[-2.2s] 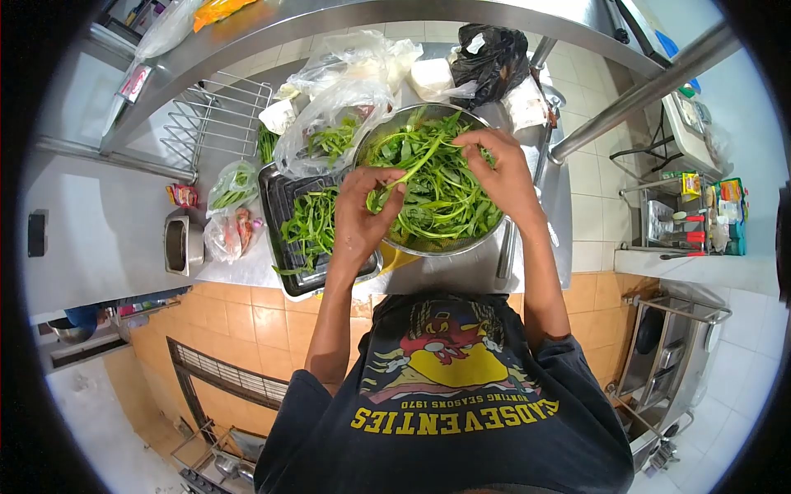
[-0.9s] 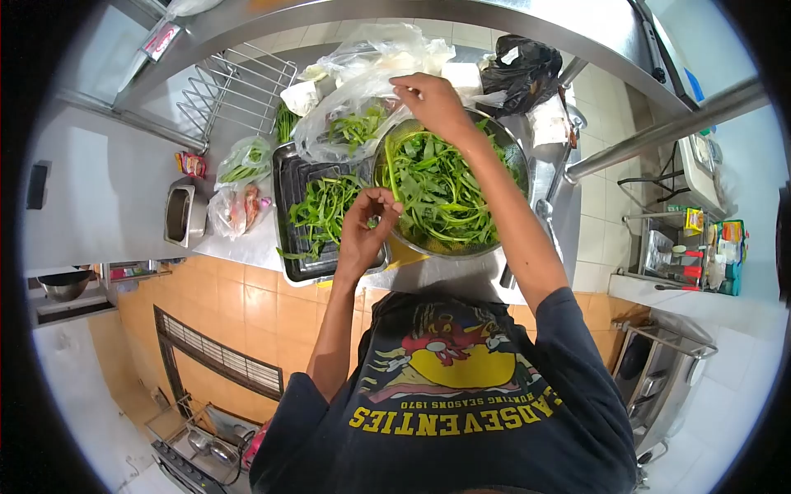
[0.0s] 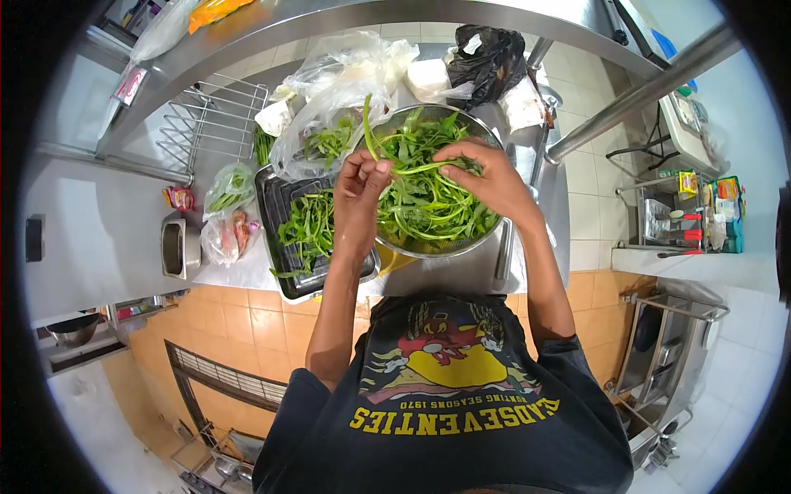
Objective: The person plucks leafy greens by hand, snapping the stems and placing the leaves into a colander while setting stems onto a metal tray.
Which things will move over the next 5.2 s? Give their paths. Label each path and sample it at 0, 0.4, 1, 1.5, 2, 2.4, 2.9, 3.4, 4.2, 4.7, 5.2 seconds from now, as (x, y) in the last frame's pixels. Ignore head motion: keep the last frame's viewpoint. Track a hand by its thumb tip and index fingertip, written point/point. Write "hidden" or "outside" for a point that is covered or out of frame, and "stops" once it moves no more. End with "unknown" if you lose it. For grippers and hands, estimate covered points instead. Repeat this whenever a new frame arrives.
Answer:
long leafy green stalk: (398, 170) (400, 175) (404, 171) (411, 171) (405, 167) (395, 173) (394, 207) (397, 165) (413, 165) (407, 150) (400, 160)
left hand: (382, 165)/(377, 154) (387, 170)/(381, 158) (404, 186)/(399, 168) (409, 190)/(407, 165) (396, 190)/(395, 173) (393, 197)/(389, 181) (396, 204)/(394, 191) (378, 186)/(378, 177) (403, 176)/(401, 166) (391, 169)/(388, 161) (396, 175)/(397, 163)
right hand: (442, 174)/(438, 158) (454, 169)/(448, 152) (421, 161)/(416, 163) (428, 163)/(422, 166) (438, 152)/(438, 148) (434, 129)/(434, 125) (348, 151)/(343, 142) (430, 153)/(426, 137) (423, 170)/(422, 161) (429, 150)/(430, 140) (406, 178)/(400, 166)

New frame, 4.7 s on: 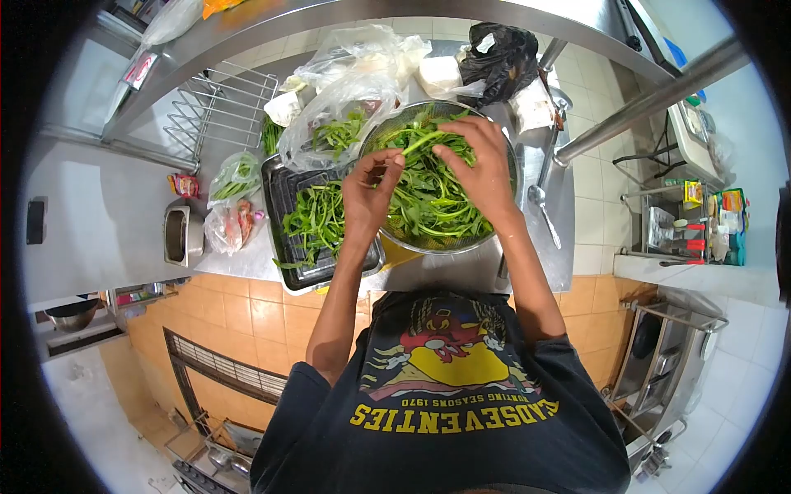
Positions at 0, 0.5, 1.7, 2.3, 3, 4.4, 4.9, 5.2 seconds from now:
long leafy green stalk: (418, 144) (411, 154) (426, 175) (455, 170) (460, 158) (433, 171) (432, 176) (429, 180)
left hand: (401, 162)/(398, 154) (406, 169)/(407, 157) (409, 177)/(415, 179) (324, 190)/(317, 178) (446, 181)/(442, 167) (422, 186)/(417, 176) (426, 180)/(423, 178) (409, 171)/(416, 176)
right hand: (439, 146)/(441, 136) (416, 172)/(410, 160) (424, 179)/(425, 172) (456, 154)/(448, 138) (468, 139)/(459, 120) (450, 174)/(443, 158) (438, 182)/(440, 173) (437, 172)/(439, 165)

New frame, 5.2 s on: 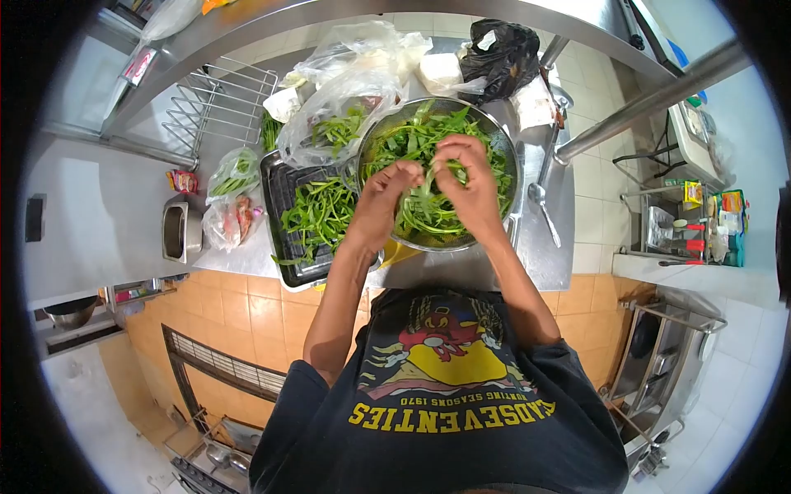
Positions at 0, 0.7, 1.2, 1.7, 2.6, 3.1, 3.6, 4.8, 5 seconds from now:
long leafy green stalk: (429, 177) (434, 153) (436, 170) (430, 174) (434, 172) (433, 175) (438, 169) (452, 170) (469, 157)
left hand: (409, 167)/(416, 172) (302, 188)/(298, 178) (430, 177)/(429, 161) (421, 183)/(419, 169) (425, 181)/(421, 173) (428, 181)/(425, 169) (428, 171)/(431, 171) (408, 166)/(418, 168) (348, 156)/(361, 153)
right hand: (438, 169)/(440, 161) (455, 165)/(449, 155) (448, 173)/(442, 152) (445, 181)/(441, 169) (447, 176)/(441, 167) (446, 179)/(445, 169) (440, 176)/(443, 165) (452, 169)/(455, 162) (474, 159)/(475, 150)

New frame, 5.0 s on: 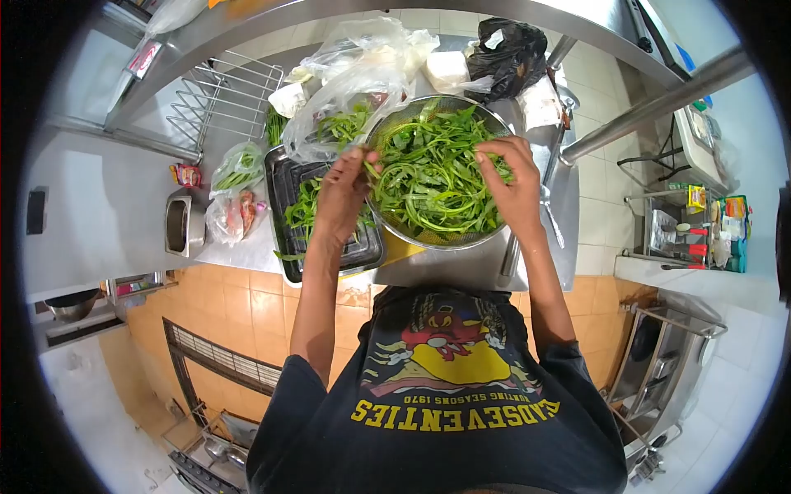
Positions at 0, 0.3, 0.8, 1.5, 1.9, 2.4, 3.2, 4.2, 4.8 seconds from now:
long leafy green stalk: (476, 156) (476, 155) (461, 160) (445, 169) hidden hidden hidden hidden hidden
curved leafy green stalk: hidden hidden hidden hidden hidden hidden (460, 109) (460, 128) (433, 169)
left hand: (354, 152)/(366, 149) (299, 169)/(303, 169) (312, 183)/(306, 173) (435, 180)/(430, 166) (395, 180)/(392, 170) (298, 205)/(296, 190) (411, 155)/(414, 150) (389, 152)/(392, 145) (416, 155)/(416, 152)
right hand: (481, 158)/(481, 149) (480, 158)/(482, 151) (469, 160)/(471, 155) (461, 161)/(455, 158) (470, 156)/(463, 153) (468, 187)/(470, 182) (486, 144)/(486, 138) (476, 163)/(478, 156) (455, 190)/(455, 179)

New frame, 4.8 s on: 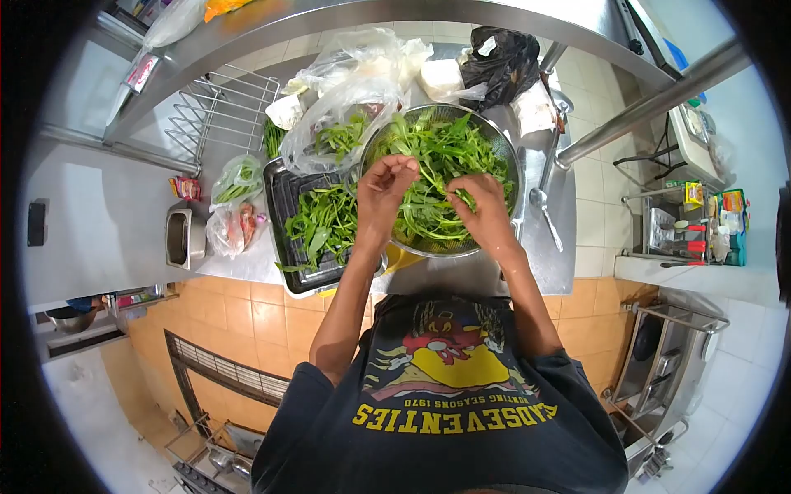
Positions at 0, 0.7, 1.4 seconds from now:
curved leafy green stalk: (430, 179) (428, 173) (464, 146)
left hand: (413, 165)/(412, 162) (428, 179)/(415, 166) (347, 155)/(343, 143)
right hand: (452, 199)/(452, 188) (440, 182)/(440, 181) (478, 168)/(474, 164)

